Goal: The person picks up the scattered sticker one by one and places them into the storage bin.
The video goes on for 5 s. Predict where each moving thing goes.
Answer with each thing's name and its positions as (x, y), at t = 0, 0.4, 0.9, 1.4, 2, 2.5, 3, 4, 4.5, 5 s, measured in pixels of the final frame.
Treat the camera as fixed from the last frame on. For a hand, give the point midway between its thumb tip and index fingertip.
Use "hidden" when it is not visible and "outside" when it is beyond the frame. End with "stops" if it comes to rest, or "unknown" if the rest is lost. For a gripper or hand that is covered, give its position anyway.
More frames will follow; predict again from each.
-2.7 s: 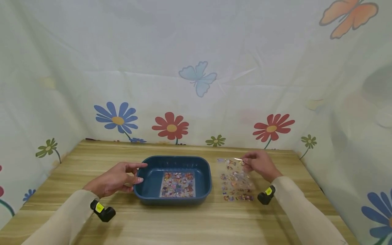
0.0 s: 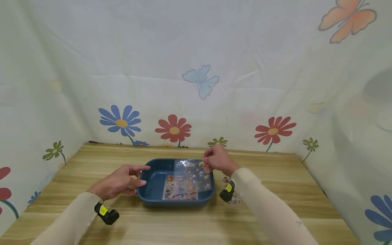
clear sticker sheet with small colorful stickers: (192, 176) (187, 178) (183, 179) (182, 181) (182, 183) (182, 184) stops
right hand: (200, 160) (193, 161) (190, 163) (189, 165) (189, 166) (190, 168) (191, 167) (194, 162) (201, 160) (212, 159)

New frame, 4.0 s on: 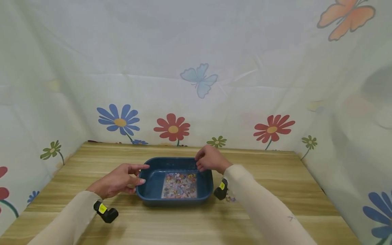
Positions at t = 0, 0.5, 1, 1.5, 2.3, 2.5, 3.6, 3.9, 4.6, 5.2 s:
clear sticker sheet with rows of cartoon figures: (232, 196) (232, 196) (232, 196) (232, 196) (232, 196) (235, 184) (238, 184) (238, 182) (239, 178) (238, 174)
right hand: (192, 161) (199, 159) (211, 158) (224, 161) (240, 174) (241, 175) (240, 171) (242, 169) (243, 164) (240, 159)

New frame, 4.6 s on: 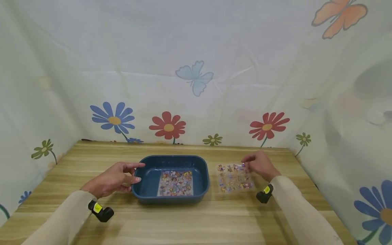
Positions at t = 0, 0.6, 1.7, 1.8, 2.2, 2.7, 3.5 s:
clear sticker sheet with rows of cartoon figures: (235, 178) (234, 173) (218, 172) (217, 171) (211, 172) (201, 172) (186, 174)
right hand: (239, 162) (236, 157) (223, 156) (221, 156) (217, 156) (210, 156) (195, 159)

